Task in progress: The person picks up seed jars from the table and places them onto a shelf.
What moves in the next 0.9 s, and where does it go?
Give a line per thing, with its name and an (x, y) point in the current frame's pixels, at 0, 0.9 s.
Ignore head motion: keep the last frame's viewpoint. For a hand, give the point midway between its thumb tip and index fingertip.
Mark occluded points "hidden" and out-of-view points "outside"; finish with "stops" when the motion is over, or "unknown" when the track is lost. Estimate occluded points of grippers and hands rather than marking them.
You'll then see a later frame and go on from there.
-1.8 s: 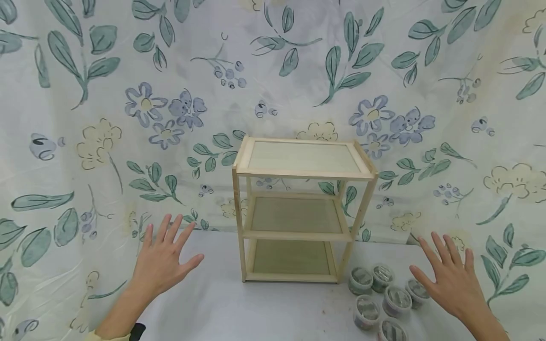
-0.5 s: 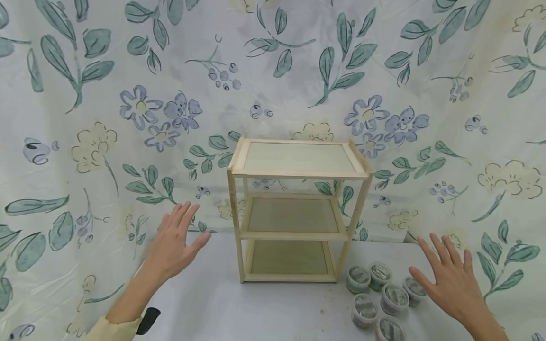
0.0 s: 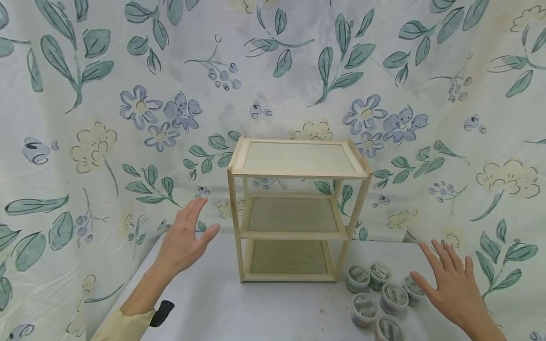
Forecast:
left hand: (201, 212) (210, 201)
right hand: (398, 254) (407, 277)

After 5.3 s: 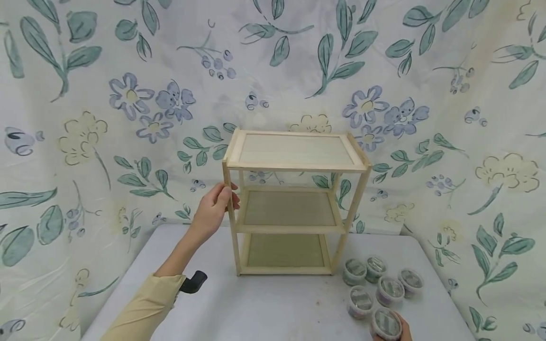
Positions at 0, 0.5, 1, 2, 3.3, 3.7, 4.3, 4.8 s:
clear seed jar with red label: hidden hidden hidden (387, 297) (347, 215) (325, 190) (317, 172) (307, 155)

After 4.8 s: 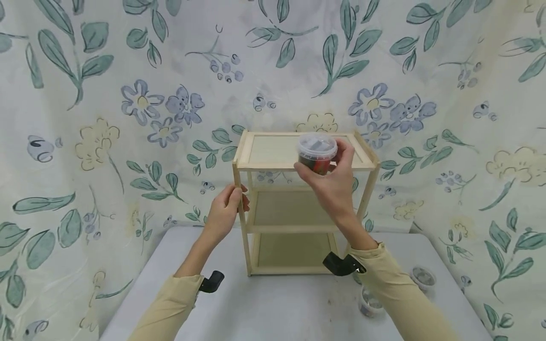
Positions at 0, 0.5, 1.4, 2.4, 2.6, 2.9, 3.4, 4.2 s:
clear seed jar with red label: (317, 153) (288, 138) (268, 136) (263, 141) stops
right hand: (299, 152) (272, 137) (255, 133) (251, 138) (251, 138) (253, 136) (266, 137) (307, 132)

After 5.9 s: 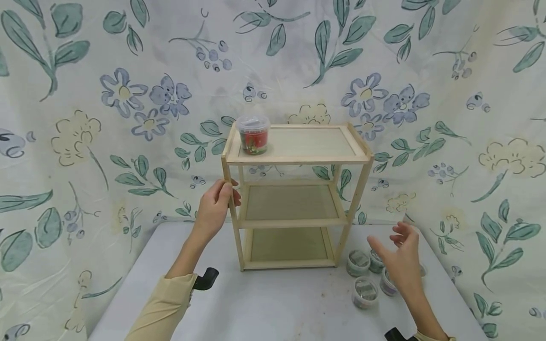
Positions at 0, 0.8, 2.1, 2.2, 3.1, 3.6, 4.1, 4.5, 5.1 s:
clear seed jar with red label: (365, 293) (365, 293) (367, 293) (367, 293) (365, 288) (365, 279) (361, 263) (361, 241) (368, 183)
right hand: (369, 228) (361, 282) (348, 292) (348, 292) (346, 287) (347, 277) (346, 259) (344, 238) (346, 183)

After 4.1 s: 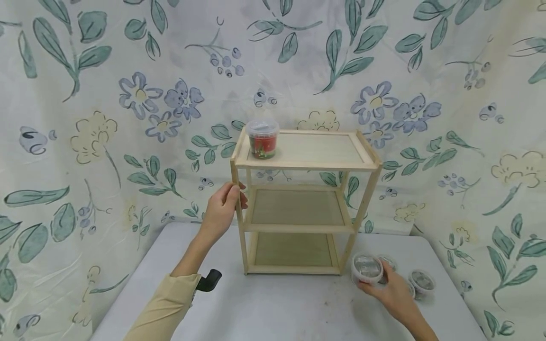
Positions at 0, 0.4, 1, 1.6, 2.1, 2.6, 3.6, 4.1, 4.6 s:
clear seed jar with red label: (367, 271) (367, 248) (373, 190) (364, 137) (351, 130) (346, 138) stops
right hand: (351, 268) (350, 246) (353, 191) (344, 142) (332, 134) (329, 140) (328, 142) (330, 139) (339, 136)

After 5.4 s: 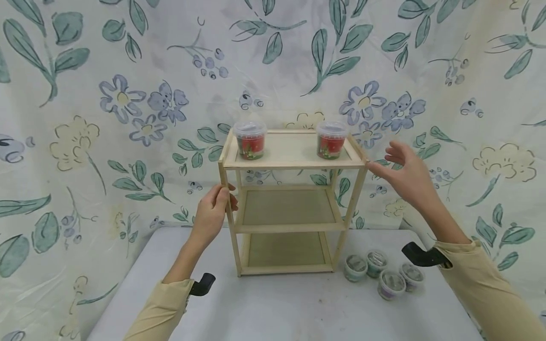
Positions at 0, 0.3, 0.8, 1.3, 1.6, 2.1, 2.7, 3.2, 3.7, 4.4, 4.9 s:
clear seed jar with purple label: (392, 285) (392, 285) (392, 285) (392, 285) (392, 285) (392, 285) (391, 293) (392, 293) (397, 298) (399, 291) (388, 279)
right hand: (364, 152) (374, 170) (380, 218) (385, 265) (387, 281) (387, 292) (380, 291) (377, 290) (380, 293) (384, 287) (373, 276)

